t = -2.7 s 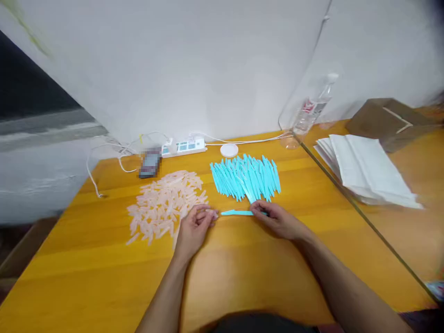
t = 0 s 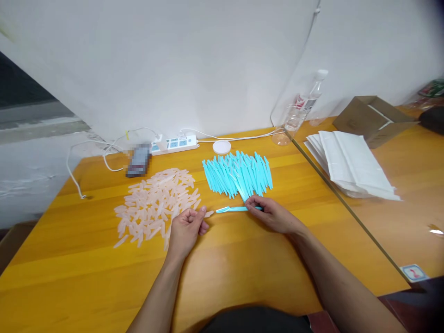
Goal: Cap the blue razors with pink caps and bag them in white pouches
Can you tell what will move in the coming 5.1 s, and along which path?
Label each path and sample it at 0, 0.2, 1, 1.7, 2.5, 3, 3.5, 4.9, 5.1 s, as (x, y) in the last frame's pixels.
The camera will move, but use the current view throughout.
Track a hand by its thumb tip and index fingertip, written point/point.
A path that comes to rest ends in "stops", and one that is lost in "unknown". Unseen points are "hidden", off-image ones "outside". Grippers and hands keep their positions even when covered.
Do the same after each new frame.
blue razor: (236, 209) (237, 209) (240, 223) stops
blue razor: hidden hidden hidden (262, 186) (236, 212) (235, 210) (238, 220) (247, 229) (247, 229)
translucent pink cap: (209, 214) (211, 214) (225, 230) stops
translucent pink cap: hidden hidden hidden hidden (207, 208) (214, 213) (226, 223) (228, 232) (228, 232)
left hand: (207, 207)/(201, 221) (208, 207)/(203, 221) (232, 230)/(236, 224) (206, 215)/(208, 209) (207, 209)/(205, 206) (211, 217)/(213, 212) (227, 229)/(232, 222) (196, 211)/(195, 205) (198, 209)/(199, 207)
right hand: (248, 206)/(249, 212) (248, 206)/(250, 213) (250, 217)/(251, 222) (261, 179)/(262, 182) (238, 212)/(241, 217) (241, 211)/(243, 215) (244, 218)/(246, 224) (255, 182)/(257, 185) (256, 182)/(257, 184)

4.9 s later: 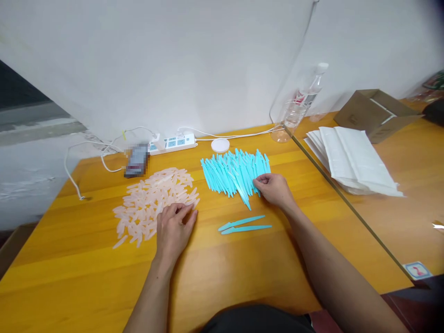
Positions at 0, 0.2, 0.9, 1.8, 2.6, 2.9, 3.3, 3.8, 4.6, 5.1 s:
blue razor: (256, 181) (257, 181) (236, 193) (232, 205) (231, 205) (234, 216) (247, 235) stops
blue razor: hidden hidden hidden hidden hidden hidden hidden hidden (252, 175) (235, 197)
translucent pink cap: hidden (198, 203) hidden (203, 210) (207, 212) (221, 222) hidden hidden hidden hidden
left hand: (195, 211)/(194, 204) (197, 209)/(198, 207) (200, 216)/(204, 211) (200, 210)/(202, 215) (206, 210)/(207, 220) (221, 225)/(223, 220) (229, 242)/(235, 237) (219, 227)/(223, 223) (195, 206)/(195, 204) (199, 211)/(200, 203)
right hand: (254, 181)/(256, 184) (255, 180)/(256, 183) (246, 196)/(240, 194) (244, 203)/(234, 202) (245, 201)/(236, 203) (243, 213)/(236, 216) (261, 212)/(275, 223) (252, 185)/(255, 185) (254, 180)/(254, 182) (244, 199)/(247, 203)

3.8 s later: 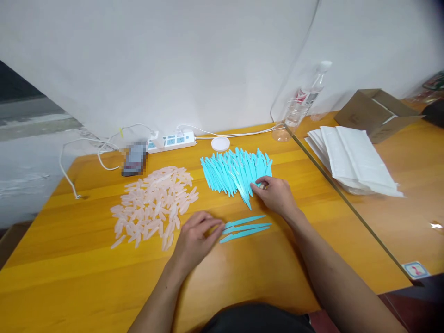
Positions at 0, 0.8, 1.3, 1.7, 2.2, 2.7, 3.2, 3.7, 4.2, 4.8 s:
blue razor: hidden (252, 174) (235, 196) (234, 202) (232, 204) (249, 240) stops
blue razor: hidden hidden hidden hidden hidden hidden hidden (252, 170) (228, 203) (230, 203)
translucent pink cap: hidden hidden (199, 210) (197, 199) (206, 207) (229, 245) hidden hidden hidden hidden
translucent pink cap: hidden hidden hidden hidden hidden (190, 219) (192, 215) (194, 210) (193, 207) (201, 213)
left hand: (220, 227)/(223, 223) (194, 205)/(195, 204) (199, 210)/(200, 203) (199, 207)/(198, 202) (204, 208)/(201, 207) (233, 244)/(239, 240) (198, 224)/(206, 215) (192, 215)/(195, 212) (189, 211)/(190, 206) (202, 217)/(206, 210)
right hand: (253, 184)/(255, 184) (254, 179)/(254, 181) (245, 198)/(248, 202) (244, 202)/(248, 207) (243, 204)/(247, 209) (258, 215)/(268, 223) (259, 180)/(264, 184) (258, 176)/(258, 178) (246, 198)/(249, 204) (245, 198)/(247, 204)

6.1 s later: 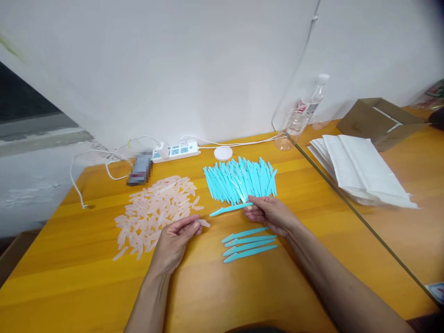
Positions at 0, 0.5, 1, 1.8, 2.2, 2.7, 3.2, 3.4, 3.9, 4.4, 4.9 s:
blue razor: (234, 208) (227, 208) (237, 224) (260, 257) (254, 257) stops
blue razor: hidden hidden hidden hidden hidden (263, 186) (257, 186) (244, 210) (239, 222) (258, 272) (259, 268)
translucent pink cap: hidden hidden hidden hidden hidden hidden (183, 250) (192, 241) (215, 224) (235, 279) (236, 271)
left hand: (199, 224)/(199, 217) (194, 220)/(195, 216) (195, 219)/(196, 224) (239, 269)/(247, 261) (213, 259)/(218, 247) (176, 254)/(176, 246) (180, 248)/(182, 239) (190, 238)/(191, 232) (212, 226)/(210, 223) (238, 280)/(242, 272) (239, 273)/(240, 271)

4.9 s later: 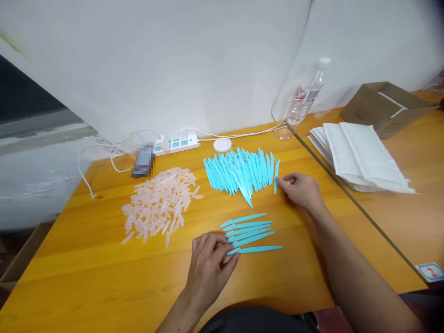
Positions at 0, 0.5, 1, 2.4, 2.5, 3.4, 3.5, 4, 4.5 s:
blue razor: (276, 177) (283, 174) (247, 200) (237, 203) (237, 202) (237, 204) (238, 206) (259, 256) (254, 256)
translucent pink cap: hidden (198, 197) (204, 208) (216, 209) (216, 208) (221, 208) (225, 209) hidden hidden
left hand: (235, 253)/(236, 251) (194, 204)/(198, 197) (203, 210)/(205, 210) (214, 207)/(214, 213) (214, 207)/(214, 213) (218, 208)/(218, 214) (221, 209)/(221, 213) (234, 263)/(241, 255) (198, 203)/(199, 196)
right hand: (278, 179)/(283, 183) (285, 184)/(288, 190) (261, 200)/(263, 207) (252, 201)/(253, 208) (252, 200)/(253, 207) (250, 201)/(252, 210) (249, 203)/(251, 211) (264, 192)/(267, 202) (246, 193)/(252, 194)

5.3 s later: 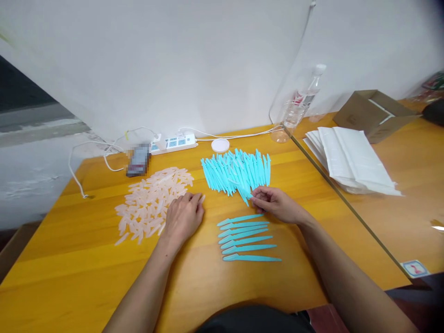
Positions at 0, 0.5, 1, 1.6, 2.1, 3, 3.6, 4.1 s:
blue razor: (246, 191) (239, 208) (240, 207) (256, 265) (247, 258) stops
blue razor: hidden hidden hidden hidden hidden (243, 192) (247, 188) (235, 205)
translucent pink cap: (202, 199) (212, 209) (223, 209) (231, 261) hidden hidden hidden hidden
left hand: (201, 201)/(202, 198) (209, 205)/(210, 204) (222, 209)/(219, 211) (230, 267)/(231, 259) (258, 269)/(264, 240) (190, 208)/(191, 202) (190, 205)/(192, 206) (201, 205)/(199, 206)
right hand: (252, 198)/(254, 202) (250, 208)/(254, 215) (249, 208)/(253, 216) (263, 192)/(266, 202) (254, 192)/(257, 196) (243, 189)/(245, 190) (251, 192)/(252, 194) (244, 204)/(247, 212)

